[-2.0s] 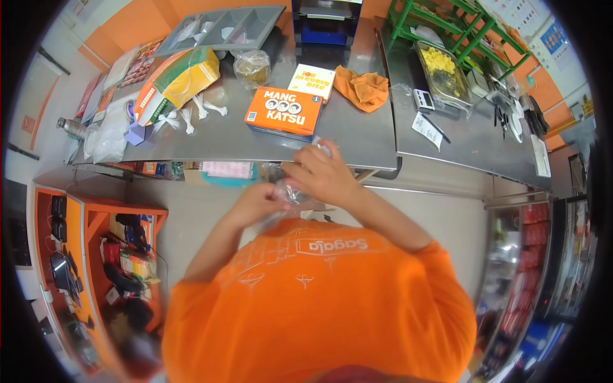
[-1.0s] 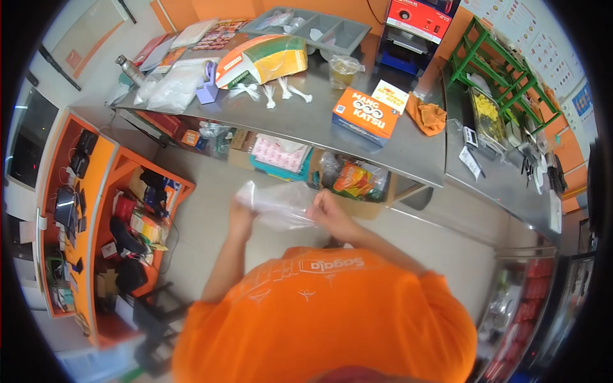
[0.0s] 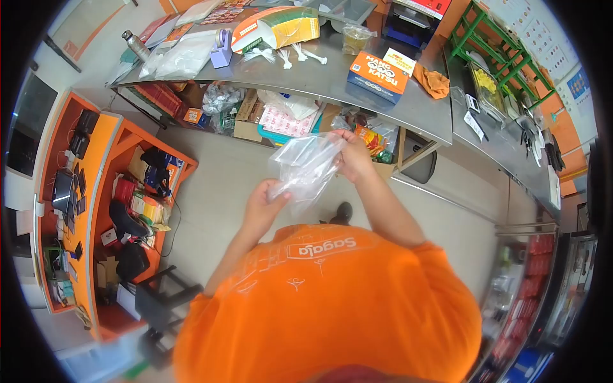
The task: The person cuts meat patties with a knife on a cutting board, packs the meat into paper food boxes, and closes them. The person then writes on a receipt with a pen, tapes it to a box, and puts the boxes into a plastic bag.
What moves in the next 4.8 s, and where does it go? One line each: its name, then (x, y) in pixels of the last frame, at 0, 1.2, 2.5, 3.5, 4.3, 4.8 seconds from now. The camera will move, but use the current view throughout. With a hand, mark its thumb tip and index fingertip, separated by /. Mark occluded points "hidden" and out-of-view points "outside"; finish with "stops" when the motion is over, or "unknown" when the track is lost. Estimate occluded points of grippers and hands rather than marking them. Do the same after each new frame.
large clear plastic bag: (306, 169) (319, 168) (409, 132) (447, 104) stops
left hand: (280, 190)/(283, 187) (257, 189)/(258, 178) (371, 103)/(377, 93) (382, 73)/(373, 51) (246, 105)/(245, 104) (184, 107)/(185, 105)
right hand: (330, 145)/(326, 135) (381, 147)/(377, 138) (450, 135)/(445, 125) (438, 98)/(437, 86) (225, 54)/(226, 50) (218, 49)/(221, 54)

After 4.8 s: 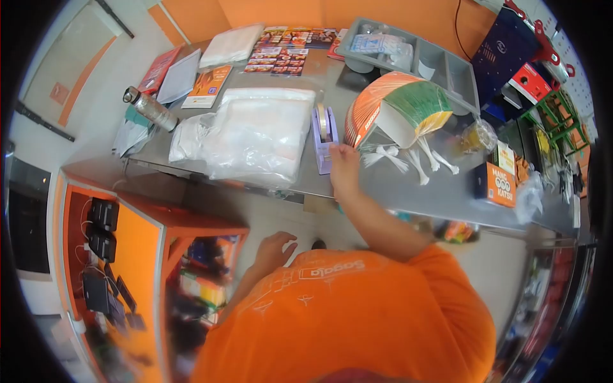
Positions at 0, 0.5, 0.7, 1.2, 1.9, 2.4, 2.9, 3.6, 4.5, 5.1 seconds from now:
large clear plastic bag: (530, 196) (530, 196) (530, 196) (530, 196) (530, 196) (530, 196) (530, 196) (509, 217) (509, 191) (490, 183)
orange Mang Katsu food box: (497, 185) (497, 185) (497, 185) (503, 190) (499, 193) (501, 201) (511, 216) (536, 220) (510, 206) (500, 194)
left hand: (295, 245)/(294, 240) (338, 230)/(341, 223) (430, 227)/(442, 199) (496, 206)/(510, 179) (499, 206)/(504, 175) (491, 214)/(504, 187) (500, 178)/(495, 168) (509, 203)/(506, 198) (491, 191)/(487, 188) (475, 188)/(468, 182)
right hand: (328, 148)/(328, 153) (363, 193)/(362, 196) (465, 223)/(461, 226) (527, 222)/(523, 226) (498, 207)/(499, 208) (494, 225)/(504, 201) (510, 240)/(519, 203) (539, 235)/(541, 211) (512, 224)/(513, 197) (501, 212)/(500, 184)

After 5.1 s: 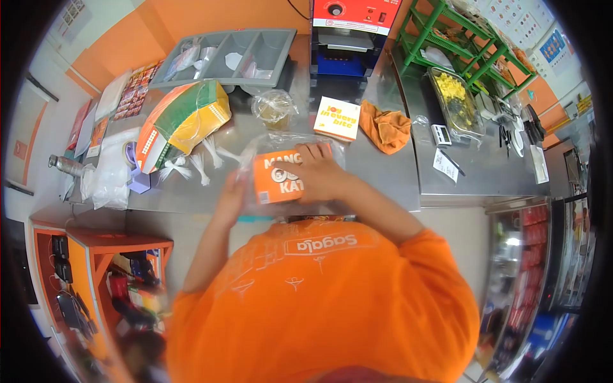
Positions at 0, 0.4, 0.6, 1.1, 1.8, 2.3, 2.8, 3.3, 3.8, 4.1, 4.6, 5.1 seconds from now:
large clear plastic bag: (287, 163) (284, 169) (305, 173) (278, 168) (301, 155) stops
white paper receipt: (445, 165) (445, 165) (445, 165) (445, 165) (442, 160) (379, 152) (166, 295) (145, 325) (144, 275) (183, 232) (350, 94) (331, 134)
left hand: (244, 177)/(247, 172) (245, 179)/(239, 169) (259, 187)/(246, 174) (228, 164)/(231, 162) (190, 205)/(170, 171) (401, 213)/(379, 162) (157, 305)/(151, 298) (134, 328)/(132, 325) (125, 271)/(122, 260) (161, 233)/(161, 206) (361, 91)/(358, 86) (338, 133)/(323, 118)
right hand: (304, 198)/(277, 164) (329, 169)/(333, 161) (344, 153)/(347, 141) (276, 185)/(256, 162) (448, 168)/(450, 151) (398, 159)/(401, 147) (160, 245)/(155, 238) (130, 166)/(136, 168) (119, 246)/(125, 245) (151, 224)/(159, 212) (377, 75)/(384, 75) (344, 98)/(347, 95)

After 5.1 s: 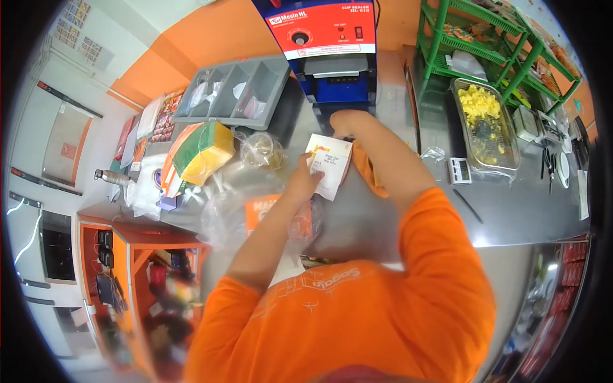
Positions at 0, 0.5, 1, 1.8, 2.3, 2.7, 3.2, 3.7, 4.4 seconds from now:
large clear plastic bag: (251, 213) (251, 213) (251, 213) (251, 213) (251, 213) (251, 213) (231, 224) (219, 226) hidden
small white and yellow food box: (328, 156) (328, 156) (328, 156) (328, 156) (318, 159) (315, 158) (239, 248) (211, 232) hidden
white paper receipt: (329, 169) (329, 155) (327, 154) (322, 159) (312, 162) (309, 156) (246, 244) (227, 231) hidden
left hand: (322, 176)/(309, 159) (322, 156)/(319, 139) (321, 151)/(322, 137) (311, 159)/(312, 146) (279, 170)/(281, 154) (219, 231)/(194, 212) (195, 223)/(192, 207) (180, 250)/(177, 225) (141, 224)/(140, 218)
right hand: (338, 132)/(342, 128) (339, 135)/(341, 132) (338, 129)/(341, 130) (332, 143)/(337, 147) (318, 143)/(327, 129) (313, 180)/(310, 137) (250, 263)/(217, 228) (220, 252)/(213, 225) (211, 104)/(215, 101)

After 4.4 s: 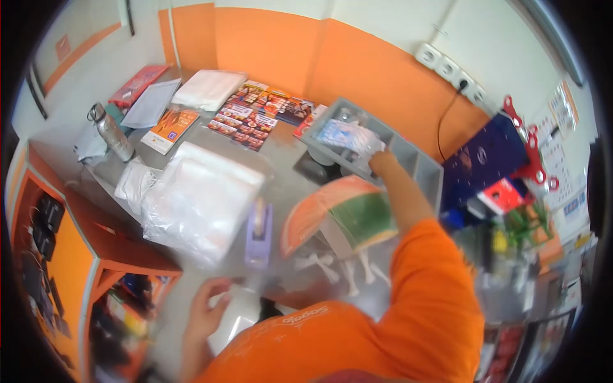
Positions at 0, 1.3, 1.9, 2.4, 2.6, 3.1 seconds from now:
large clear plastic bag: hidden hidden (465, 325) (463, 327) (469, 328) (449, 323)
small white and yellow food box: hidden hidden (459, 309) (459, 309) (459, 309) (445, 315)
white paper receipt: hidden hidden (458, 307) (458, 307) (458, 307) (444, 316)
small clear plastic packet: hidden (401, 112) (540, 301) (436, 312) hidden hidden
left hand: (228, 296)/(226, 281) (260, 272)/(266, 258) (433, 348)/(436, 318) (444, 332)/(448, 310) (448, 336)/(455, 315) (429, 328)/(435, 305)
right hand: (373, 163)/(373, 161) (422, 115)/(425, 110) (540, 313)/(544, 311) (442, 324)/(435, 320) (397, 310)/(391, 305) (440, 327)/(433, 296)

